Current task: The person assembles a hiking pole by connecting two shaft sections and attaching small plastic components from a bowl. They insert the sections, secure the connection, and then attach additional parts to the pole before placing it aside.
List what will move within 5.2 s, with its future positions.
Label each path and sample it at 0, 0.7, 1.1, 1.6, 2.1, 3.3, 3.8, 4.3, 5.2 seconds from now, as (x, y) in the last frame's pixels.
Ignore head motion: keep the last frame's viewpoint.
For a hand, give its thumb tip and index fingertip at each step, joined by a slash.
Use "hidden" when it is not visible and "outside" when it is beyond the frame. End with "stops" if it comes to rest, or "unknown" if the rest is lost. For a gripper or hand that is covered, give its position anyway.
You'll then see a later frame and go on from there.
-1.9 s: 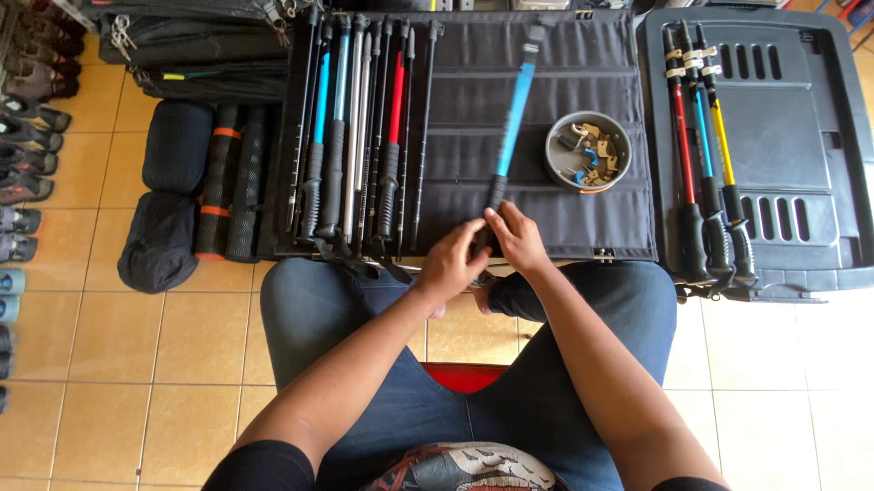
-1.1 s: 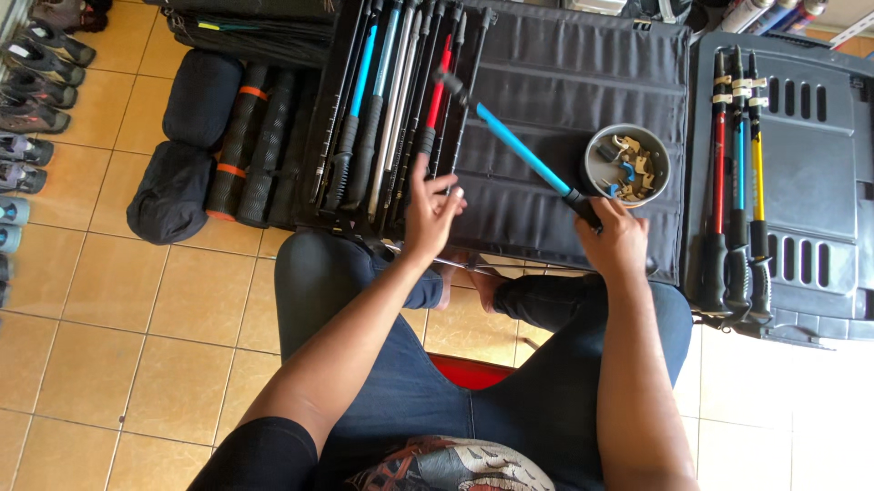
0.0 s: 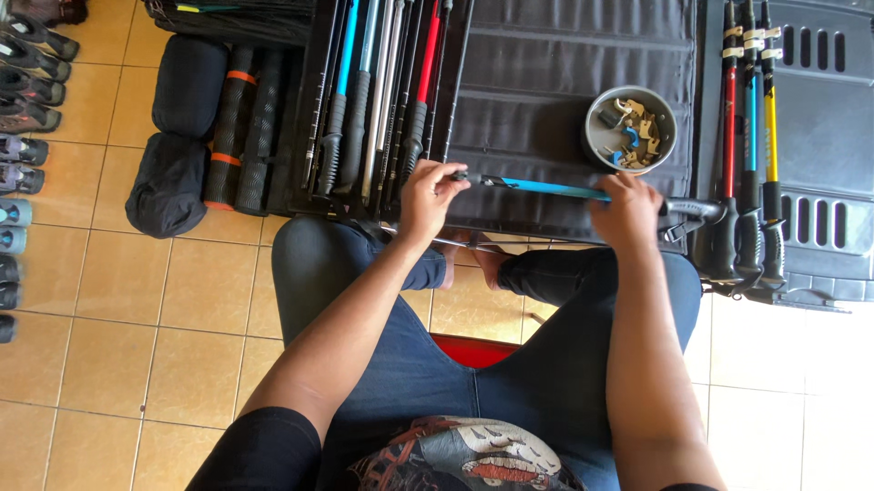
blue hiking pole with black handle: (587, 194) (622, 204) stops
black middle shaft with clamp: (456, 89) (456, 89) (472, 110) (354, 102) (335, 136) (332, 148) (339, 156) (344, 154) (380, 162)
left hand: (473, 183)/(470, 165) (455, 195)/(448, 167) (491, 202)/(484, 182) (482, 184)/(466, 170) (470, 177)/(452, 166) (475, 181)/(463, 169) (469, 172)/(484, 175) (462, 172)/(461, 169) (484, 183)/(487, 169)
right hand: (595, 207)/(595, 193) (527, 202)/(530, 189) (527, 202)/(531, 191) (528, 205)/(531, 195) (529, 201)/(534, 190) (526, 200)/(524, 186) stops

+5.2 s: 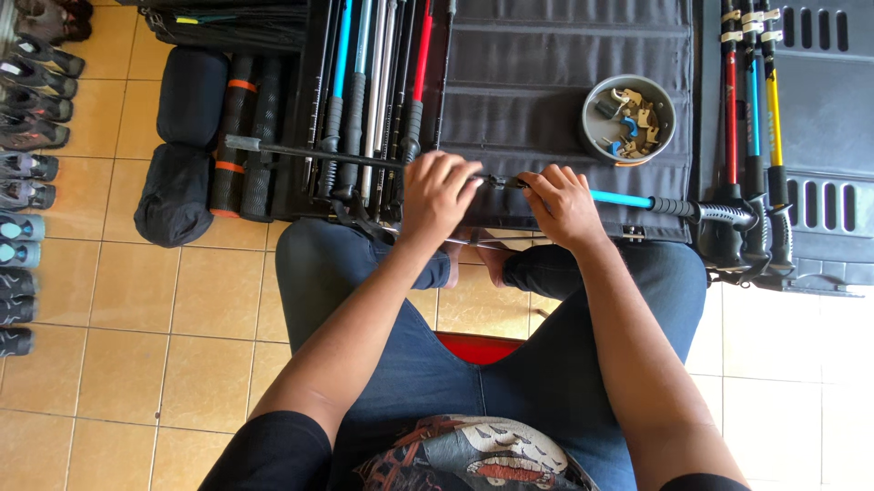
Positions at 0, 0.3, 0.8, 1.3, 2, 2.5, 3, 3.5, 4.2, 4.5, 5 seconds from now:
black middle shaft with clamp: (376, 162) (383, 170) (401, 167) (401, 174) (392, 166) (386, 169) (401, 177) (481, 184) (484, 177) (469, 173) (476, 177)
left hand: (481, 180)/(483, 165) (474, 187)/(479, 175) (460, 184)/(459, 168) (486, 195)/(489, 178) (474, 186)/(478, 172) (478, 188)/(481, 173) (484, 194)/(488, 180) (485, 191)/(489, 180) (483, 184)/(490, 162) (454, 175)/(458, 162) (468, 187)/(476, 167)

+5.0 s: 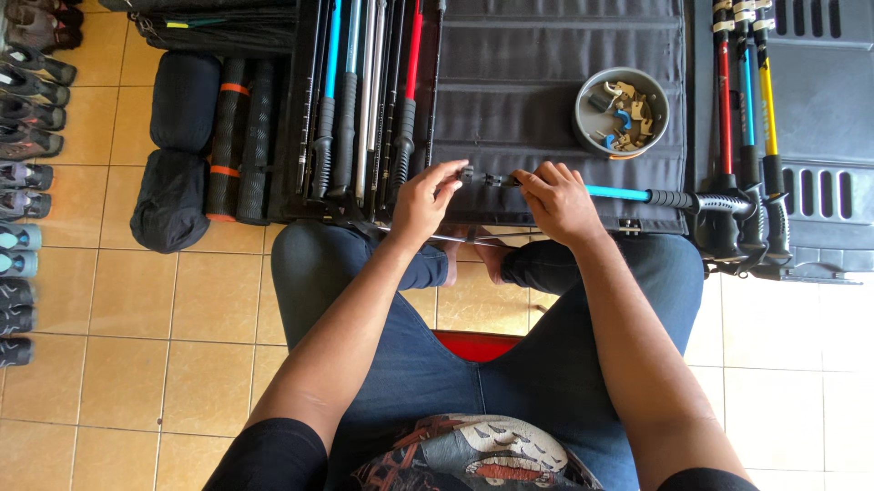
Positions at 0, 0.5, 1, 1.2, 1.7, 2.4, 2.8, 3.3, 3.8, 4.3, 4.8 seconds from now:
thin black shaft with gray tip: (433, 106) (433, 106) (444, 111) (444, 110) (407, 76) (308, 97) (293, 124) (284, 132) (290, 132) (300, 149) (313, 150)
left hand: (462, 185)/(470, 165) (433, 188)/(443, 174) (455, 190)/(461, 181) (461, 198)/(460, 165) (456, 182)/(460, 160) (431, 160)/(356, 133) (417, 159)/(368, 140) (413, 158)/(363, 143) (420, 161)/(382, 148) (434, 164)/(408, 160) (457, 171)/(439, 167)
right hand: (521, 194)/(515, 180) (520, 196)/(513, 181) (519, 196)/(514, 182) (518, 195)/(514, 182) (520, 192)/(516, 180) (521, 190)/(515, 181) (520, 190)/(515, 180) (523, 188)/(517, 178) (522, 191)/(517, 179) (504, 192)/(506, 172) (495, 190)/(497, 174)

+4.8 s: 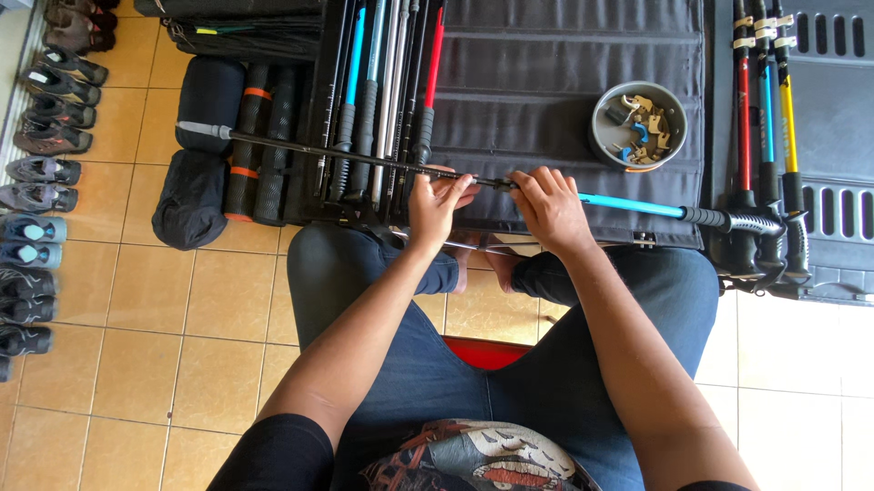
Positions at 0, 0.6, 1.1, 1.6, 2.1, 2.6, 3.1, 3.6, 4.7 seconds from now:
thin black shaft with gray tip: (335, 154) (331, 151) (335, 160) (336, 167) (337, 172) (341, 176) (343, 174) (364, 174) (380, 178)
left hand: (473, 179)/(456, 174) (479, 191)/(489, 176) (481, 189)/(481, 178) (479, 192)/(479, 184) (480, 196)/(479, 189) (486, 199)/(480, 197) (474, 198)/(473, 189) (484, 199)/(484, 187) (470, 198)/(466, 189)

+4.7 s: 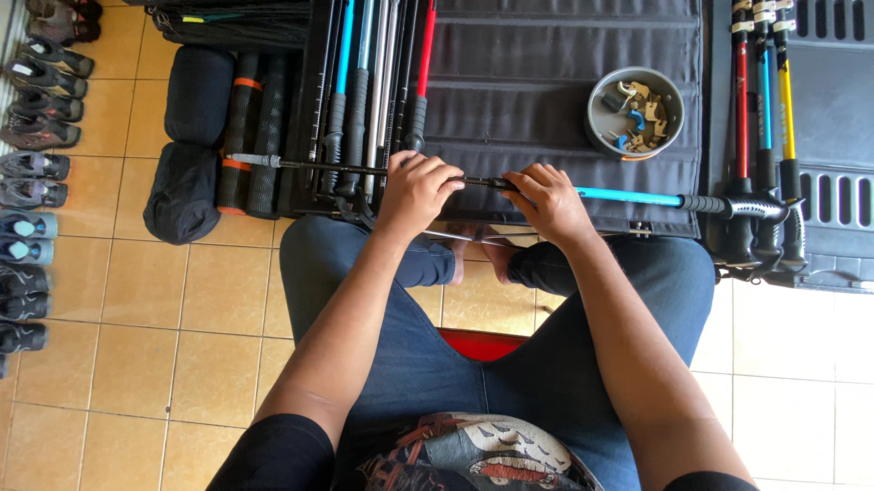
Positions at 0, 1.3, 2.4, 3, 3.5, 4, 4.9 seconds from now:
thin black shaft with gray tip: (371, 170) (400, 178) (394, 178) (415, 177) (429, 181) (459, 184) (475, 189)
left hand: (464, 189)/(460, 180) (475, 195)/(492, 185) (461, 193)/(464, 188) (460, 182)/(467, 180) (454, 191)/(463, 187) (482, 197)/(496, 177) (486, 205)/(488, 185)

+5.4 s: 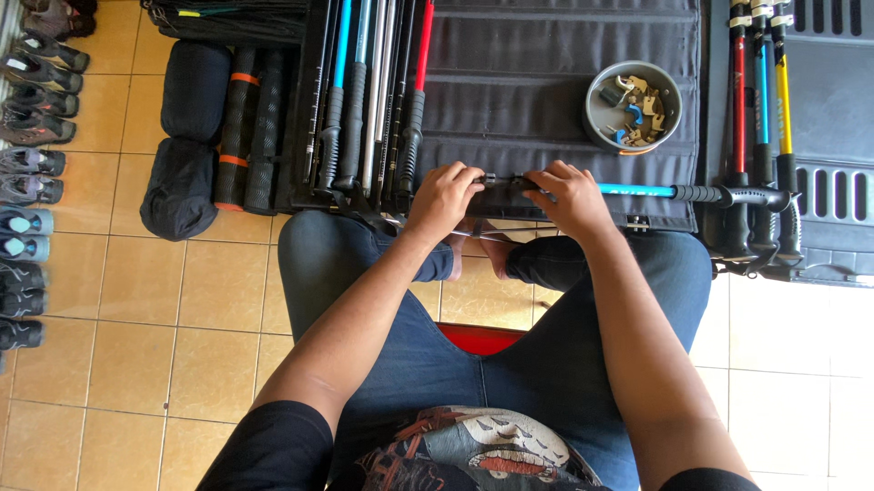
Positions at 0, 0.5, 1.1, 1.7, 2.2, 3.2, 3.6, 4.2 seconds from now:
blue hiking pole with black handle: (647, 191) (642, 198) (639, 188) (634, 193) (635, 192) (632, 192) (625, 193) (621, 193)
right hand: (525, 199)/(527, 181) (512, 196)/(512, 179) (515, 198)/(513, 185) (508, 200)/(508, 180) (507, 201)/(509, 179) (611, 142)/(613, 126) (637, 92)/(622, 77) (629, 76)/(633, 71)

